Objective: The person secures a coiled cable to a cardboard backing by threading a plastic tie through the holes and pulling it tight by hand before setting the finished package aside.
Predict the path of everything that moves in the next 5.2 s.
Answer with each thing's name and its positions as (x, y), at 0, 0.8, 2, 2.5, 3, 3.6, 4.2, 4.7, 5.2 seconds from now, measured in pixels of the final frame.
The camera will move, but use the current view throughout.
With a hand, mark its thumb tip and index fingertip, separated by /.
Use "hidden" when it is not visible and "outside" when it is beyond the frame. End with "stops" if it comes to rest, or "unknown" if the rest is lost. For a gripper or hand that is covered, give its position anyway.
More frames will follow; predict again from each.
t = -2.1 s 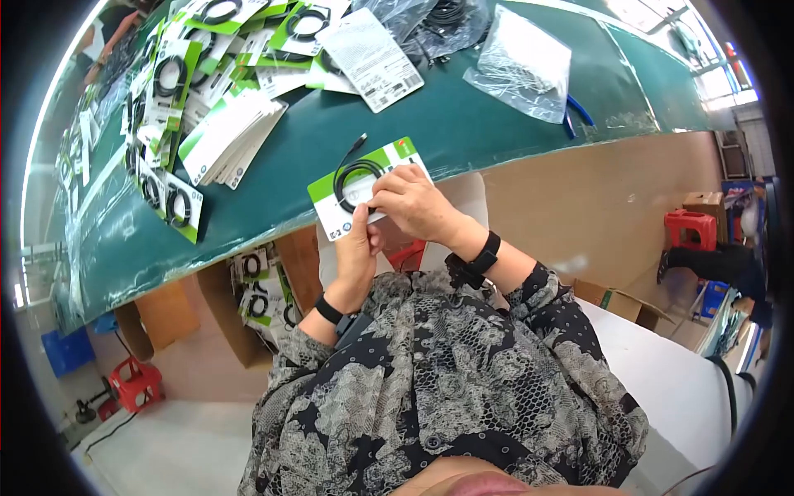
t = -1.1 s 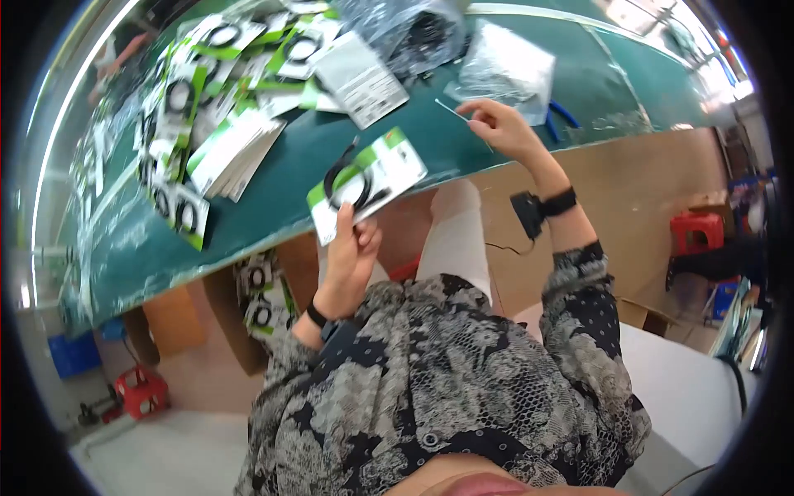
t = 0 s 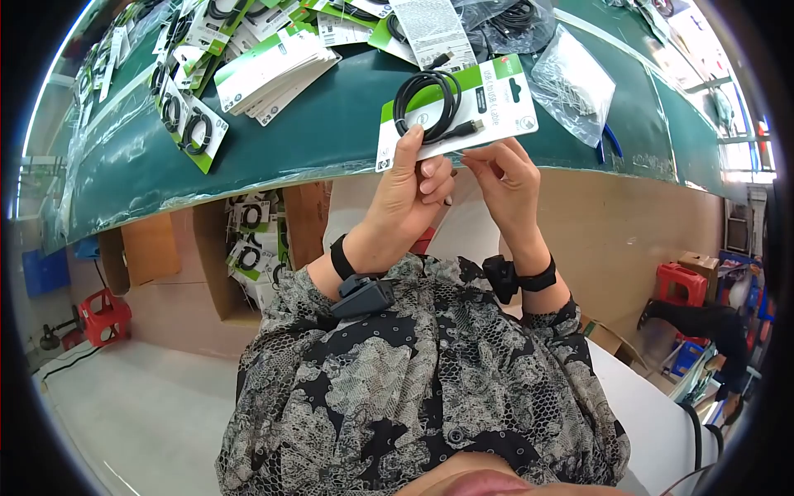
green and white card with coiled black cable: (454, 112) (452, 118) (450, 117) (499, 189) (514, 205) (510, 210) (477, 111) stops
white plastic zip tie: (457, 153) hidden hidden hidden hidden hidden (478, 191) (465, 196) (481, 191)
left hand: (416, 124)/(431, 140) (429, 137)/(442, 137) (446, 156)/(438, 132) (466, 184)/(477, 161) (476, 192)/(497, 172) (484, 199)/(499, 174) (458, 141)/(457, 129) (460, 141)/(461, 127) (462, 148)/(456, 128)
right hand: (469, 161)/(470, 154) (462, 154)/(467, 131) (465, 165)/(470, 163) (461, 196)/(468, 169) (456, 213)/(465, 163) (464, 226)/(465, 187) (485, 193)/(485, 185) (471, 206)/(463, 188) (480, 188)/(483, 182)

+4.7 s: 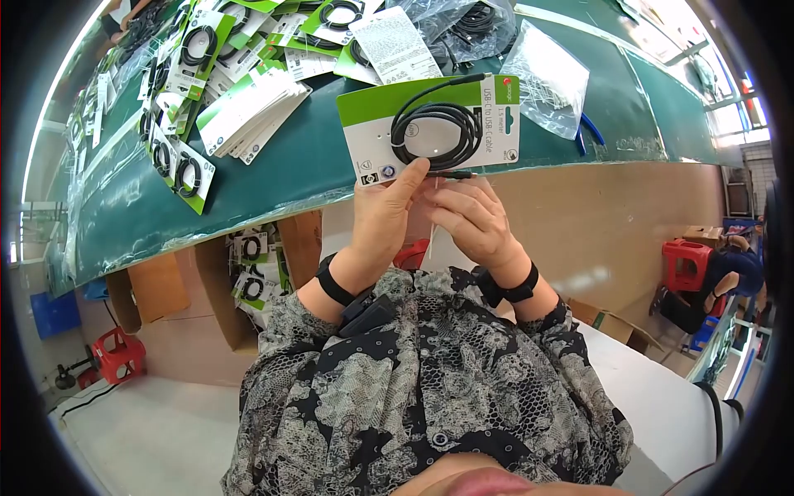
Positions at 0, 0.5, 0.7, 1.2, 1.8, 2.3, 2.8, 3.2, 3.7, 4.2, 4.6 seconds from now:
green and white card with coiled black cable: (431, 128) (432, 133) (430, 133) (424, 132) (428, 139) (425, 136) (435, 148) (428, 148) (408, 134) (428, 181) (415, 161)
white plastic zip tie: (434, 213) (447, 207) (445, 195) (443, 173) (439, 173) (428, 166) (427, 194) (420, 184) (409, 164) (461, 195) (449, 162)
left hand: (421, 161)/(422, 147) (425, 167)/(417, 148) (428, 169)/(419, 149) (422, 163)/(411, 144) (427, 169)/(417, 156) (419, 168)/(414, 155) (414, 178)/(415, 158) (404, 178)/(407, 153) (392, 163)/(393, 142) (378, 199)/(401, 187) (393, 171)/(414, 164)
right hand: (442, 222)/(430, 206) (447, 203)/(447, 198) (451, 185)/(457, 179) (461, 179)/(455, 167) (459, 177)/(454, 166) (459, 168)/(459, 160) (440, 179)/(446, 152) (447, 172)/(449, 148) (439, 173)/(441, 153) (481, 146)/(458, 150) (470, 174)/(475, 167)

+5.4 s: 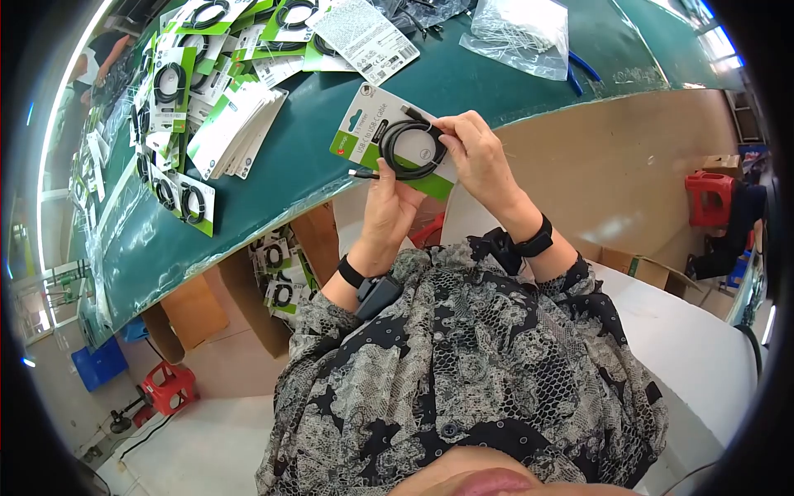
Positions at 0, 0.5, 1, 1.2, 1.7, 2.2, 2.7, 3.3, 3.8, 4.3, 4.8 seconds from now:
green and white card with coiled black cable: (399, 141) (399, 144) (411, 137) (415, 140) (421, 157) (420, 161) (382, 150) (381, 135) (400, 114) (417, 91) (422, 95)
white plastic zip tie: (429, 128) (426, 124) (435, 121) (434, 122) (427, 128) (423, 136) (373, 127) (369, 113) (389, 90) (400, 76) (405, 81)
white plastic zip tie: hidden hidden hidden hidden hidden hidden hidden hidden (484, 110) (434, 146) (435, 143)
left hand: (383, 156)/(406, 137) (394, 160)/(414, 146) (403, 170)/(419, 152) (410, 177)/(416, 156) (415, 177)/(414, 161) (413, 179)/(411, 164) (370, 169)/(365, 152) (362, 153)/(359, 139) (380, 128)/(377, 117) (377, 111)/(394, 107) (382, 116)/(400, 112)
right hand: (446, 138)/(442, 123) (441, 143)/(436, 127) (435, 172)/(427, 147) (436, 178)/(426, 150) (442, 185)/(431, 162) (440, 193)/(427, 172) (505, 68)/(506, 62) (500, 63)/(508, 58) (482, 129)/(474, 119) (454, 146)/(450, 140) (444, 137)/(442, 129)

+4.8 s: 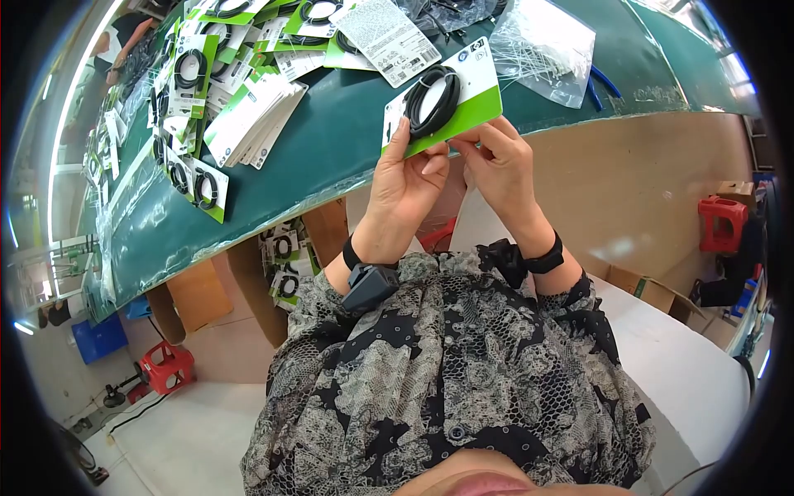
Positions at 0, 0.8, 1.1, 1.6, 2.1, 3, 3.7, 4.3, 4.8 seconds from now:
green and white card with coiled black cable: (440, 99) (444, 104) (441, 110) (422, 114) (452, 153) (479, 216) (470, 211) (431, 112) (415, 105)
white plastic zip tie: (424, 84) (430, 88) (422, 91) (413, 83) (447, 101) (537, 178) (512, 142) (450, 80) (435, 73)
white plastic zip tie: (450, 149) (451, 150) (449, 152) (445, 156) (439, 116) hidden hidden (463, 174) (446, 139)
left hand: (399, 118)/(417, 115) (404, 124)/(422, 120) (410, 126)/(422, 118) (408, 131)/(404, 113) (426, 170)/(417, 143) (441, 216)/(447, 193) (437, 208)/(446, 180) (424, 154)/(410, 123) (414, 140)/(388, 110)
right hand: (459, 143)/(458, 136) (454, 143)/(454, 134) (457, 140)/(462, 116) (477, 160)/(478, 149) (455, 184)/(446, 176) (467, 217)/(456, 188) (464, 245)/(462, 235) (481, 178)/(496, 159) (471, 147)/(471, 141)

